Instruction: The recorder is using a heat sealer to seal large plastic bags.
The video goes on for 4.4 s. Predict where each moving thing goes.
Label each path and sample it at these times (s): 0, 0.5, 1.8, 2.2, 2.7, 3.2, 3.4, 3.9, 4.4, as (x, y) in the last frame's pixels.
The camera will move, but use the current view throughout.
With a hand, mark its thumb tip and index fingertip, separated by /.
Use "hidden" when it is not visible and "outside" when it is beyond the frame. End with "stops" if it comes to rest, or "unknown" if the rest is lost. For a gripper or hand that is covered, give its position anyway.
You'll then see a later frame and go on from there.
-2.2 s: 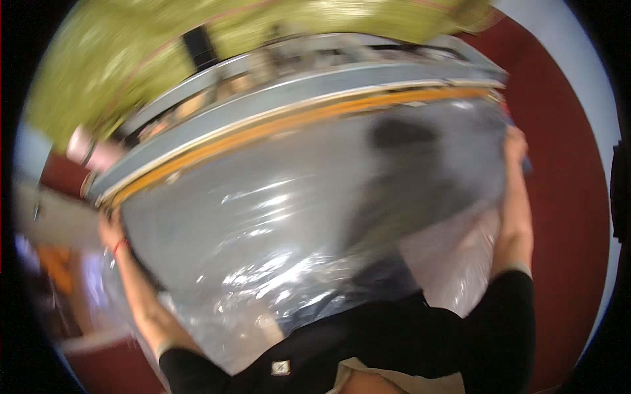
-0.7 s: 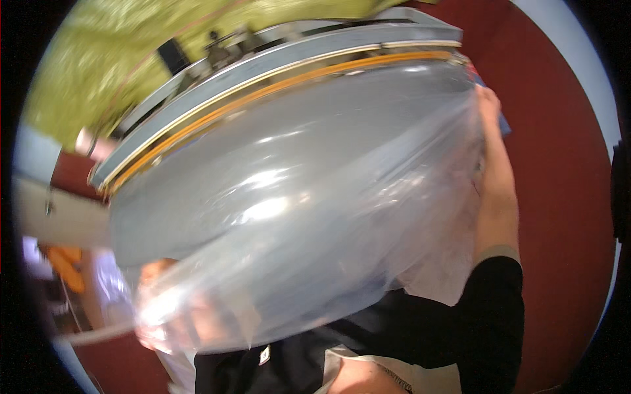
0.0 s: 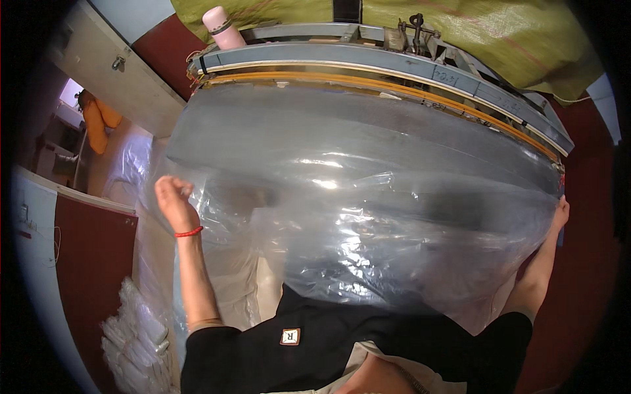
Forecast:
large clear plastic bag: (355, 222) (356, 227) (326, 182) (339, 197) (337, 203) (348, 204) (371, 195) (402, 179) (410, 171)
left hand: (183, 187)/(189, 184) (263, 213)/(267, 209) (166, 91)/(166, 68) (219, 143)/(214, 124) (236, 123)/(231, 121) (249, 112)/(244, 109) (246, 102)/(243, 103) (214, 83)/(215, 88) (213, 83)/(213, 86)
right hand: (563, 195)/(560, 200) (562, 192)/(560, 196) (565, 202)/(564, 206) (563, 200)/(563, 202) (564, 200)/(562, 202) (576, 220)/(572, 219) (573, 215)/(573, 214) (553, 159)/(552, 162) (555, 156)/(557, 160)

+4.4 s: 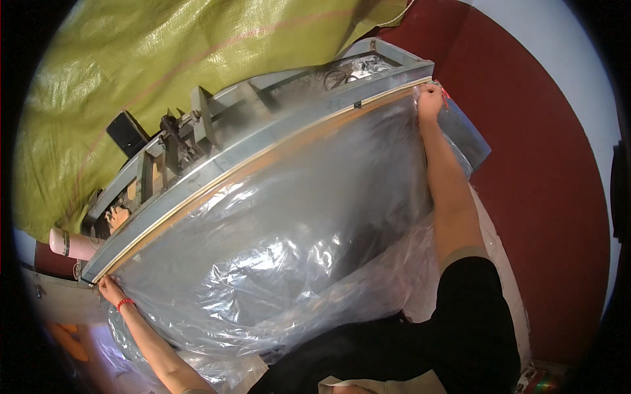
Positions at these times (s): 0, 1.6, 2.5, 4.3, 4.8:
large clear plastic bag: (286, 246) (278, 324) (261, 291) (279, 310) (236, 319)
left hand: (104, 273)/(106, 275) (244, 377)/(243, 373) (119, 298)/(105, 291) (167, 366)/(166, 355) unknown
right hand: (423, 85)/(427, 86) (371, 153)/(373, 152) (483, 132)/(489, 133) (471, 126)/(475, 126) (478, 126)/(482, 127)

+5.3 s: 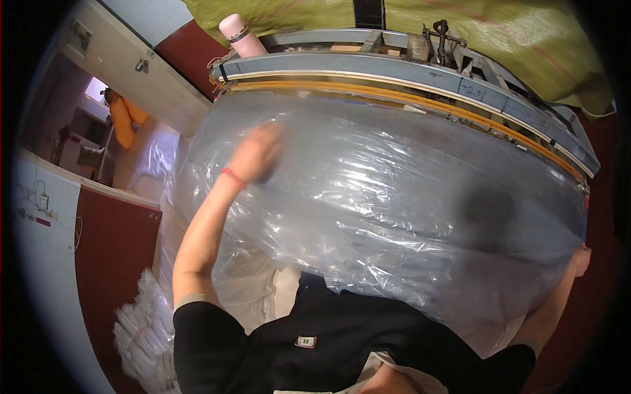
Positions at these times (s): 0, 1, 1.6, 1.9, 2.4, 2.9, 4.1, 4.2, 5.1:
large clear plastic bag: (380, 217) (424, 212) (420, 189) (419, 196) (386, 208) (355, 240) (409, 222) (419, 223) (456, 251)
left hand: (276, 146)/(281, 129) (247, 86)/(253, 91) (244, 86)/(244, 90) (243, 85)/(245, 86) (250, 110)/(251, 108) (232, 177)/(235, 170) (215, 114)/(209, 109) (222, 109)/(215, 110) (471, 280)/(480, 281)
right hand: (585, 244)/(586, 248) (602, 225)/(599, 225) (581, 180)/(580, 183) (587, 179)/(585, 182) unknown

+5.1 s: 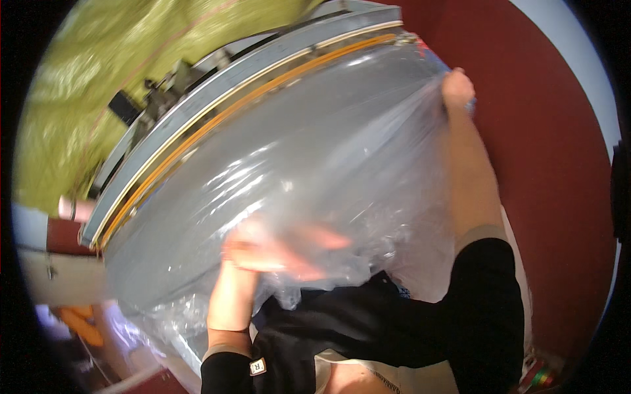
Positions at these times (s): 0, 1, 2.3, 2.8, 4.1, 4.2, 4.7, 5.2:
large clear plastic bag: (311, 222) (260, 249) (256, 212) (250, 205) (205, 294) (204, 292) (234, 237) (242, 236)
left hand: (295, 258)/(316, 245) (229, 318)/(236, 320) (117, 220)/(121, 223) (112, 226)/(114, 225) (157, 244)/(144, 242) (157, 235)/(147, 240) (162, 291)/(156, 291) (135, 248)/(120, 241)
right hand: (456, 76)/(459, 77) (452, 72)/(460, 73) (394, 40)/(395, 43) (388, 38)/(392, 38) (171, 233)/(173, 234) (164, 234)/(167, 237) (424, 54)/(417, 54) (463, 77)/(464, 74)

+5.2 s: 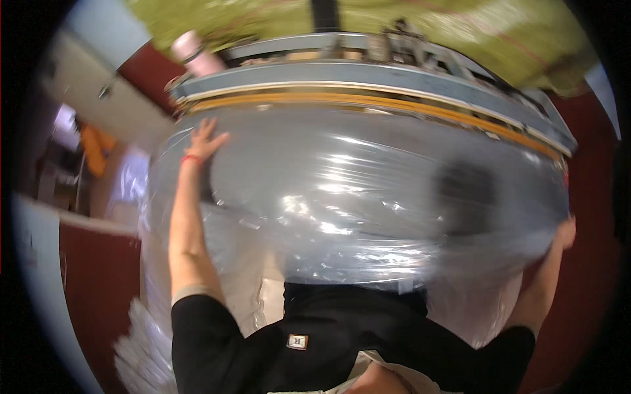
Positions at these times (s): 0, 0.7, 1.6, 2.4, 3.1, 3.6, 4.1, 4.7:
large clear plastic bag: (360, 212) (432, 233) (440, 248) (384, 262) (352, 236) (352, 211) (356, 217) (360, 223)
left hand: (226, 138)/(214, 120) (496, 279)/(510, 250) (476, 339)/(477, 345) (436, 336)/(450, 336) (124, 181)/(128, 174) (273, 171)/(272, 143) (262, 159)/(257, 137) (267, 143)/(258, 144)
right hand: (571, 217)/(572, 215) (567, 206)/(566, 209) (568, 205)/(567, 208) (568, 204)/(566, 207) (569, 203)/(569, 208) (567, 201)/(567, 205) (569, 204)/(568, 207) (590, 222)/(589, 219)

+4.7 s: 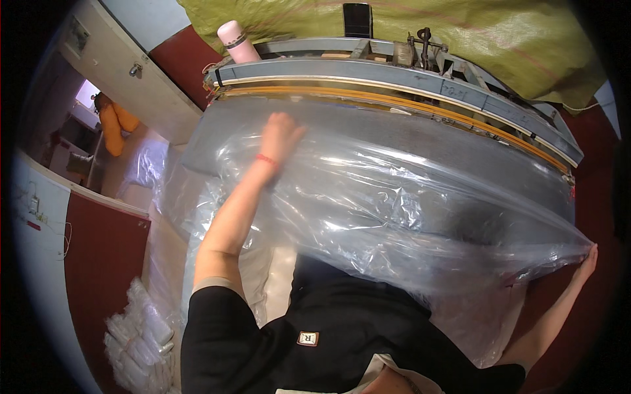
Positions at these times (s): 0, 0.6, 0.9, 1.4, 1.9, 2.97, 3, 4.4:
large clear plastic bag: (380, 217) (378, 220) (413, 200) (411, 186) (403, 188) (401, 232) (402, 233) (387, 206)
left hand: (302, 130)/(293, 129) (298, 135)/(294, 128) (251, 91)/(252, 96) (255, 88)/(253, 94) (255, 91)/(254, 91) (303, 233)/(306, 225) (314, 242)/(319, 235) (194, 61)/(189, 53)
right hand: (595, 245)/(594, 242) (595, 251)/(593, 247) (584, 195)/(584, 194) (564, 167)/(563, 172) (571, 171)/(574, 175) (557, 219)/(559, 222) stops

